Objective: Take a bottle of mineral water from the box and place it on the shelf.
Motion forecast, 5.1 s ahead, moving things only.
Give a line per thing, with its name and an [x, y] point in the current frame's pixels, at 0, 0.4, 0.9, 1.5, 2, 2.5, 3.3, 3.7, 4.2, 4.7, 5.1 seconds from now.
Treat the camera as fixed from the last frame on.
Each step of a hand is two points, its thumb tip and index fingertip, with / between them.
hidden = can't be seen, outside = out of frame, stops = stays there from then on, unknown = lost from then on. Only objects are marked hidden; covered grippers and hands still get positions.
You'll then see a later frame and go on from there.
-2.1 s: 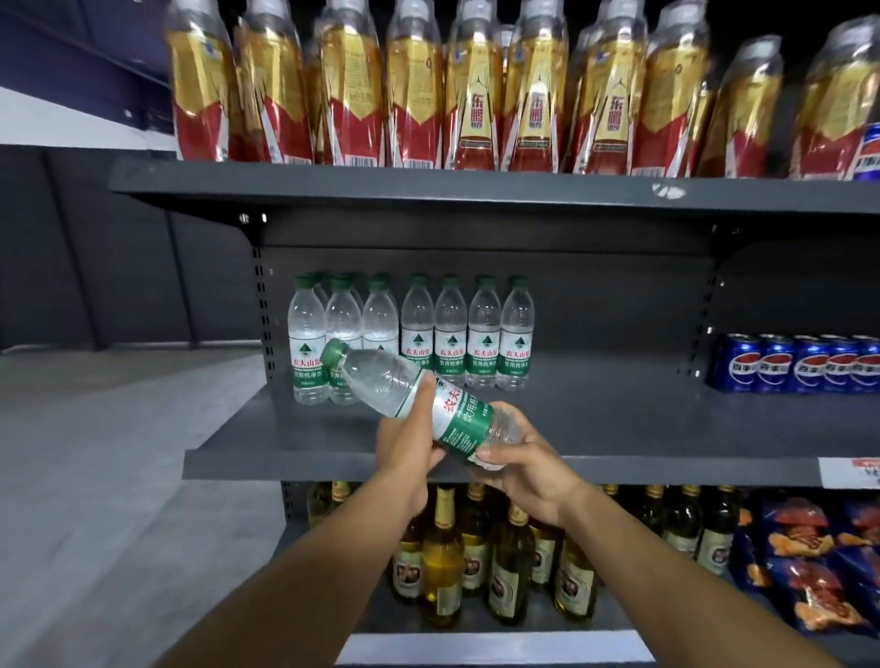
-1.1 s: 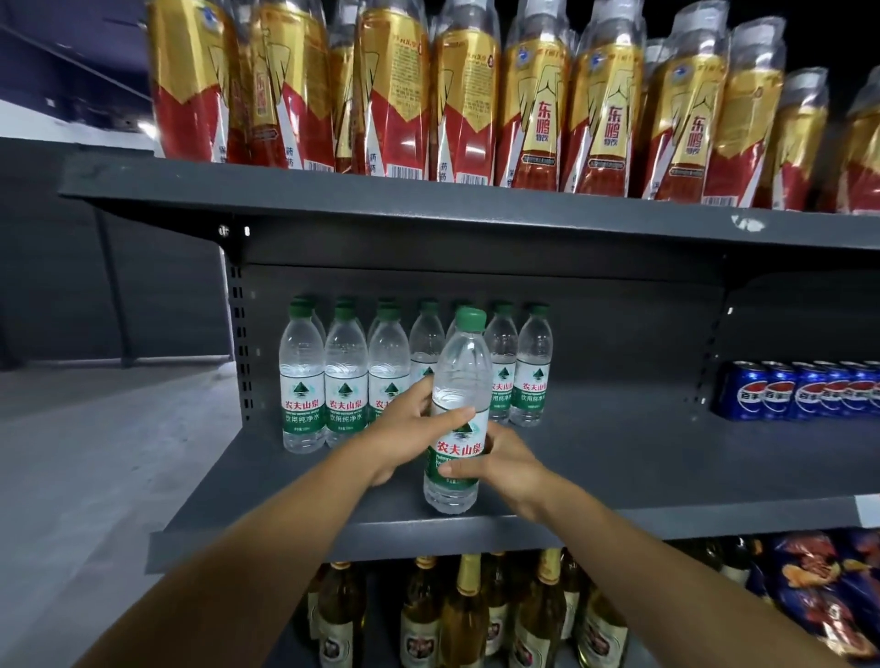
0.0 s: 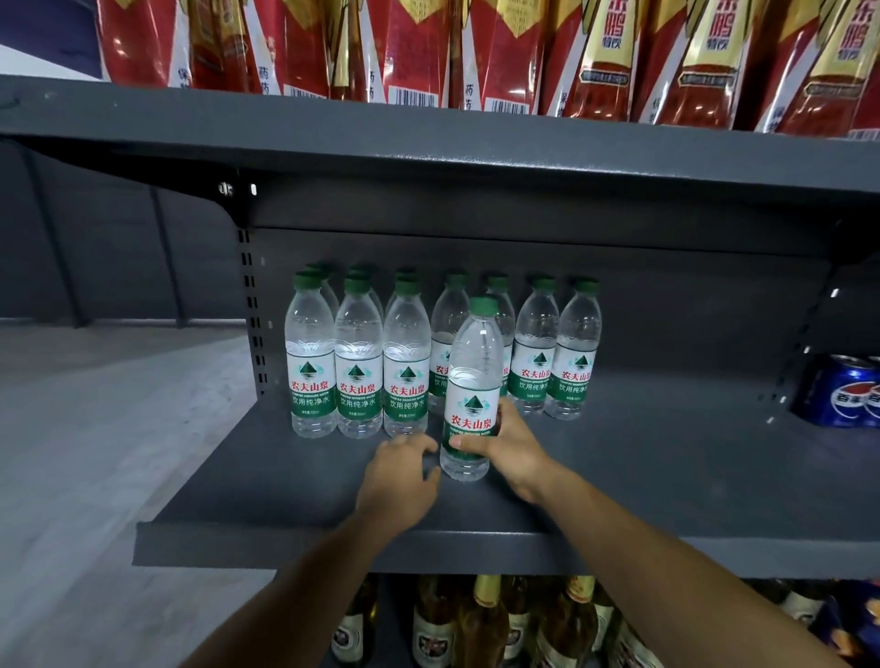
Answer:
clear water bottle with green cap: [473, 391] [467, 376] [459, 368] stops
left hand: [436, 460]/[434, 439] [428, 454]/[424, 424] [426, 453]/[421, 421] [428, 454]/[422, 438] [429, 455]/[423, 438] [430, 455]/[422, 437] [430, 456]/[422, 438] [430, 455]/[423, 437] [429, 455]/[421, 436] [426, 448]/[424, 430] [427, 457]/[435, 442]
right hand: [449, 445]/[472, 406] [447, 429]/[466, 396] [440, 427]/[463, 395] [437, 418]/[461, 396] [438, 417]/[463, 394] [438, 418]/[464, 395] [437, 417]/[465, 396] [437, 416]/[469, 395] [436, 416]/[479, 394] [447, 447]/[489, 419] [469, 461]/[488, 446]

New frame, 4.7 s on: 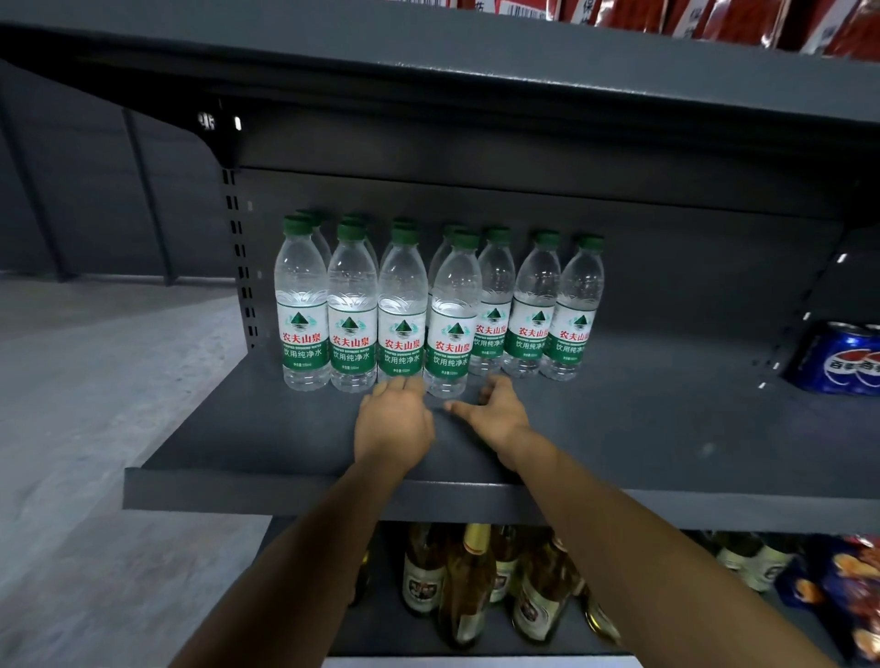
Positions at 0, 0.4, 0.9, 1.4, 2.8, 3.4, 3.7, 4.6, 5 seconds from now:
left hand: [421, 402]/[418, 385] [421, 411]/[429, 397] [448, 455]/[459, 446] [426, 582]/[435, 579] outside outside outside outside outside
right hand: [441, 402]/[484, 377] [464, 415]/[483, 402] [483, 456]/[479, 460] [458, 608]/[446, 607] outside outside outside outside outside

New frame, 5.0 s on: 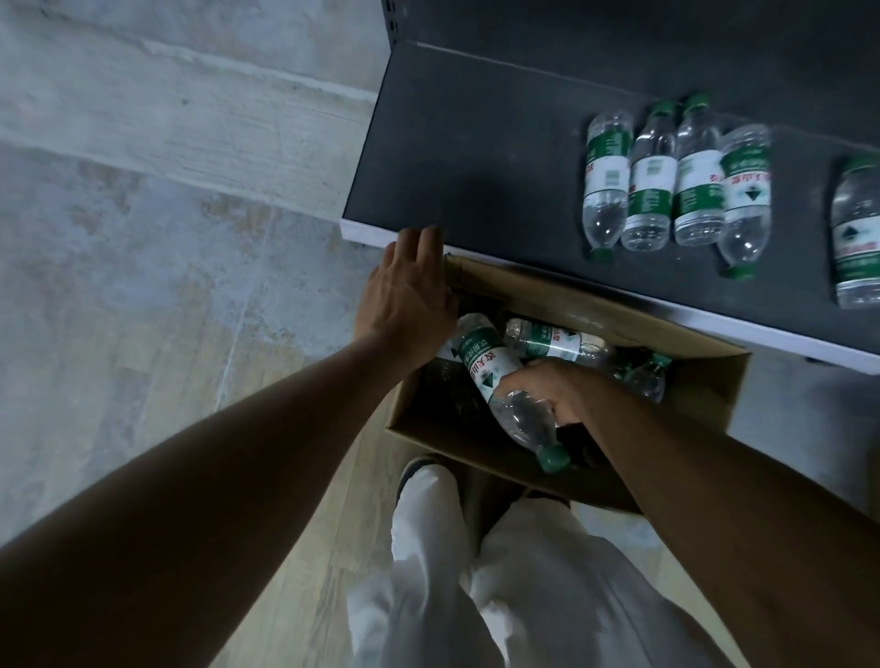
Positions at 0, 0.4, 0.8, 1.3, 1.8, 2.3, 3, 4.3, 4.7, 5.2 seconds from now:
clear water bottle with green cap: [506, 388] [604, 400] hidden hidden hidden hidden hidden hidden hidden hidden
left hand: [450, 284]/[442, 222] [473, 192]/[508, 49] unknown
right hand: [490, 404]/[500, 391] [577, 403]/[556, 383] unknown

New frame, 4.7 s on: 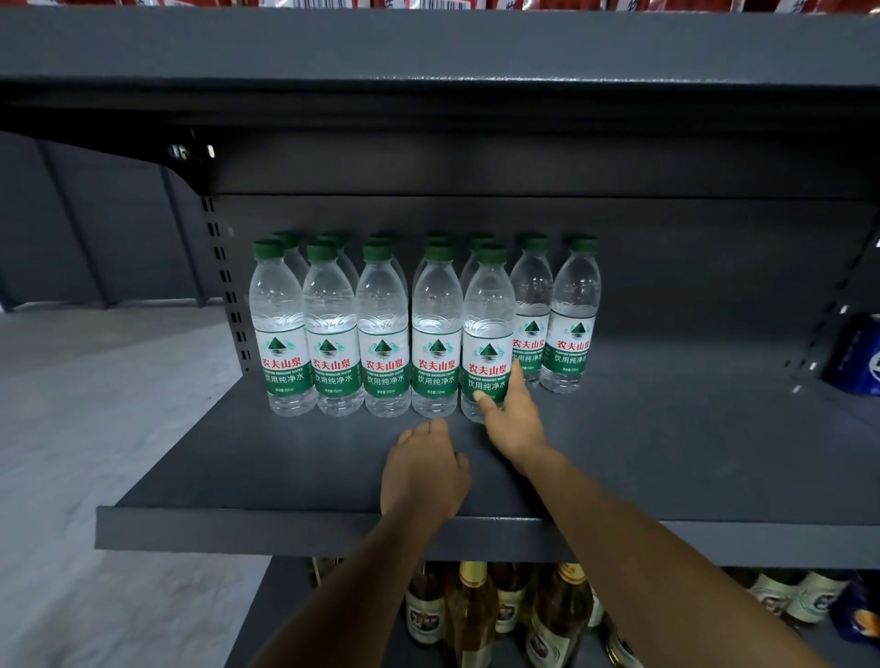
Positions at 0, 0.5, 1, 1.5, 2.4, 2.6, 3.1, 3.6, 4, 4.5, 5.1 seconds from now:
left hand: [457, 442]/[442, 426] [459, 440]/[443, 426] [458, 441]/[442, 427] [457, 441]/[441, 425] [457, 443]/[441, 425] [457, 443]/[441, 425] [452, 439]/[437, 425] [448, 430]/[447, 423] [453, 454]/[458, 446] [484, 658]/[488, 654] outside
right hand: [476, 395]/[515, 357] [477, 392]/[512, 364] [478, 389]/[515, 362] [470, 397]/[508, 366] [470, 397]/[500, 374] [468, 396]/[500, 375] [469, 397]/[501, 375] [481, 416]/[524, 386] [496, 475]/[501, 460] [529, 651]/[519, 660] outside

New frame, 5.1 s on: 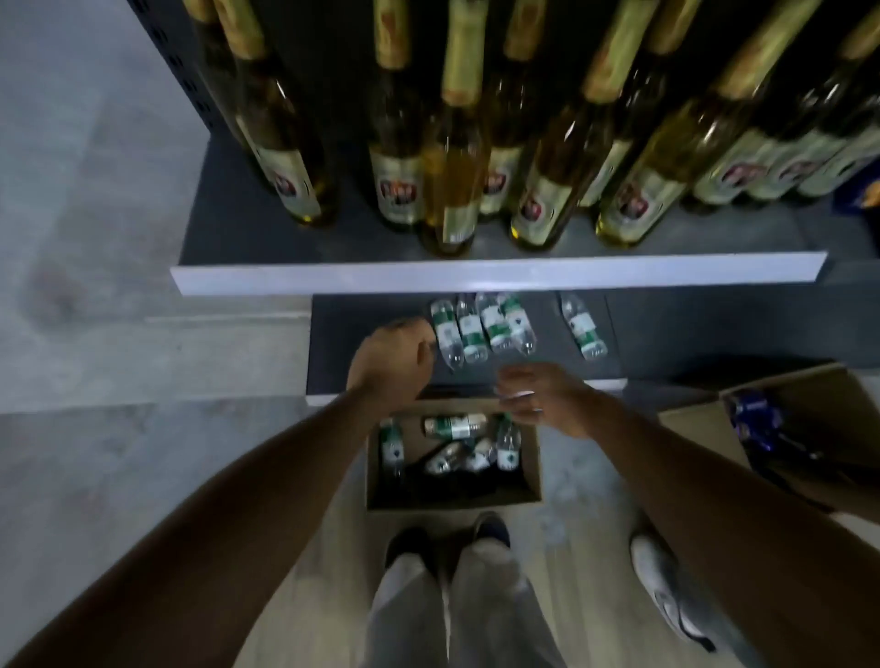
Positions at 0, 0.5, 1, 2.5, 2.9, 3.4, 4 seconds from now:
clear water bottle with green cap: [507, 443] [507, 443] [507, 443] [497, 449] [488, 454] [494, 417] [481, 317]
left hand: [421, 340]/[427, 336] [425, 423]/[421, 423] [417, 455]/[418, 452] [417, 461]/[417, 457] [417, 469]/[418, 464] [416, 429]/[415, 412] [465, 392]/[462, 322]
right hand: [503, 379]/[496, 378] [510, 454]/[511, 452] [494, 456]/[498, 450] [483, 455]/[509, 443] [477, 463]/[497, 445] [488, 437]/[494, 409] [475, 329]/[462, 284]

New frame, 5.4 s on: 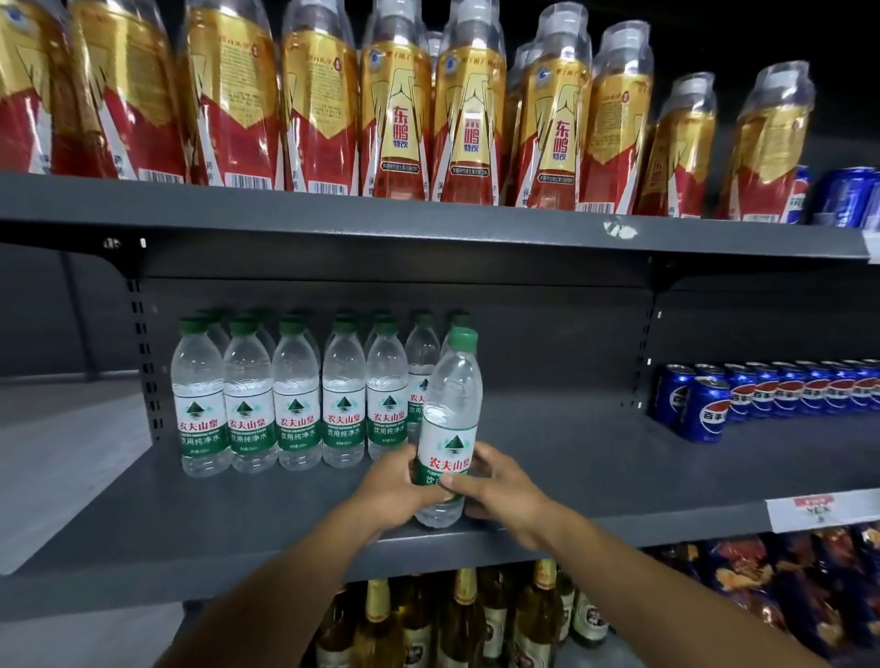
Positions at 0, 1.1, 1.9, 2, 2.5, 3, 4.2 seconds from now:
clear water bottle with green cap: [448, 428] [440, 404] [430, 391] stops
left hand: [456, 496]/[444, 457] [402, 483]/[396, 452] [401, 481]/[383, 465] stops
right hand: [436, 476]/[441, 443] [433, 449]/[450, 421] [422, 446]/[443, 415] stops

